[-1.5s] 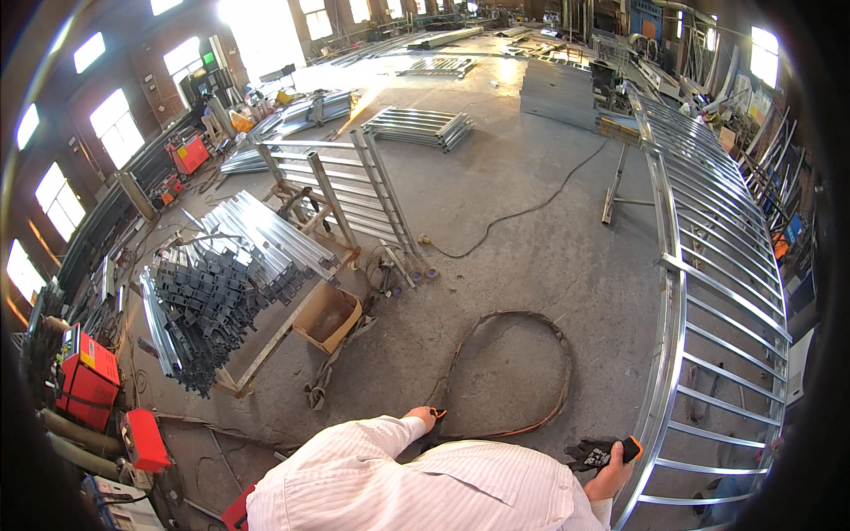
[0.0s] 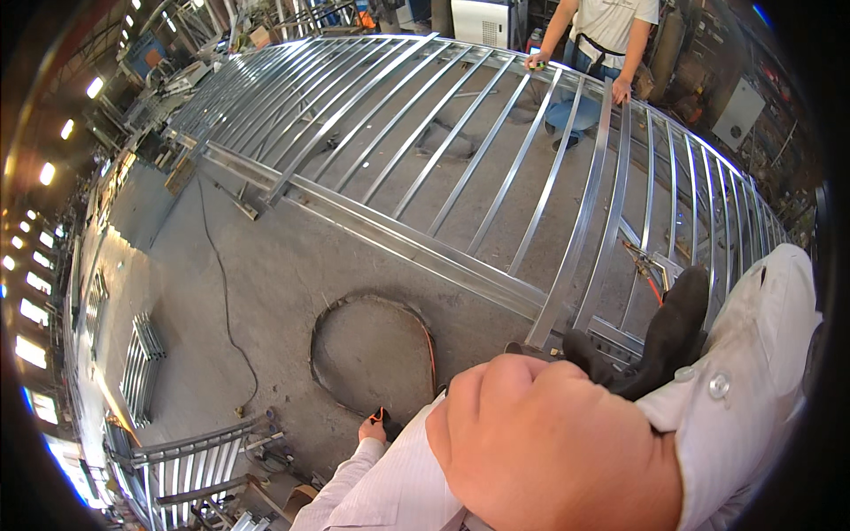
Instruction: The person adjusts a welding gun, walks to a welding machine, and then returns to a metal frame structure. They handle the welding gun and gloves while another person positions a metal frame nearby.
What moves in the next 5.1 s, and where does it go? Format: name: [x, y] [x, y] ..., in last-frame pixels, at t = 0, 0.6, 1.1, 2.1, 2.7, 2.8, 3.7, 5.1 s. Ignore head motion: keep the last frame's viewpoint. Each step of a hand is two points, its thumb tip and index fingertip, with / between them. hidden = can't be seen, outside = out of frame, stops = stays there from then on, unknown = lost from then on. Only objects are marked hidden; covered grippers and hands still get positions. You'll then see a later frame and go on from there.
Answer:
black work glove with orange cuff: [385, 423] [397, 396] [414, 355] [395, 431] hidden hidden [398, 433] [362, 387]
black work glove with orange cuff: [657, 345] [533, 340] [427, 337] hidden hidden hidden hidden [396, 354]
left hand: [379, 418]/[375, 417] [381, 417]/[377, 419] [417, 355]/[408, 340] [400, 436]/[390, 436] [384, 411]/[380, 417] [382, 404]/[377, 410] [397, 430]/[394, 435] [363, 382]/[361, 381]
right hand: [467, 454]/[492, 428] [452, 433]/[445, 415] [435, 341]/[435, 328] [710, 114]/[710, 76] [631, 156]/[629, 120] [606, 161]/[601, 125] [452, 256]/[381, 167] [390, 348]/[384, 335]

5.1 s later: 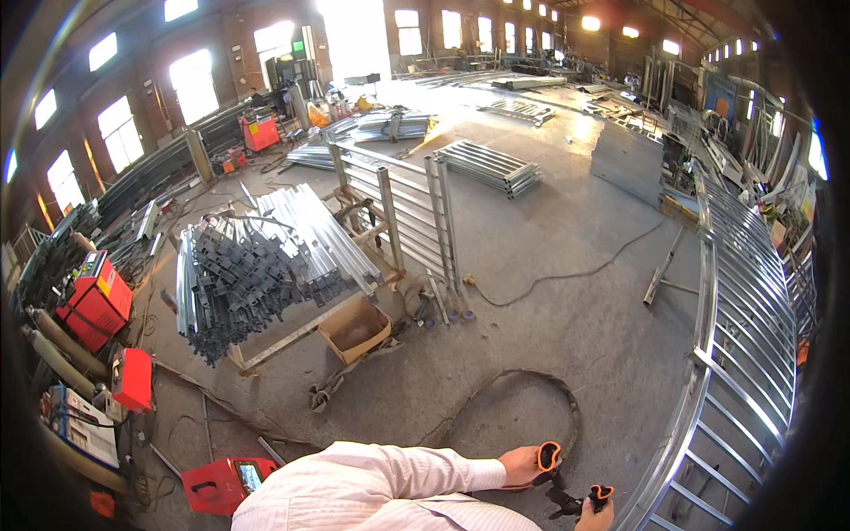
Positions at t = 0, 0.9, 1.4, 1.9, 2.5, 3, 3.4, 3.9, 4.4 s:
black work glove with orange cuff: [546, 465] [547, 458] [561, 415] [572, 436] [579, 474] [572, 491] [566, 458] [562, 468] [540, 479]
black work glove with orange cuff: [579, 502] [574, 492] [624, 474] [645, 479] [607, 499] [580, 501] [575, 501] [559, 490] [564, 496]
left hand: [554, 469]/[550, 462] [560, 466]/[559, 446] [567, 375]/[593, 388] [584, 425]/[600, 418] [576, 480]/[589, 466] [575, 508]/[596, 481] [583, 453]/[576, 455] [582, 430]/[585, 431] [557, 458]/[567, 461]
right hand: [588, 499]/[597, 492] [580, 495]/[603, 481] [624, 493]/[646, 484] [654, 495]/[665, 492] [623, 503]/[630, 496] [570, 505]/[580, 501] [564, 498]/[582, 483] [556, 500]/[560, 499] [573, 510]/[580, 500]

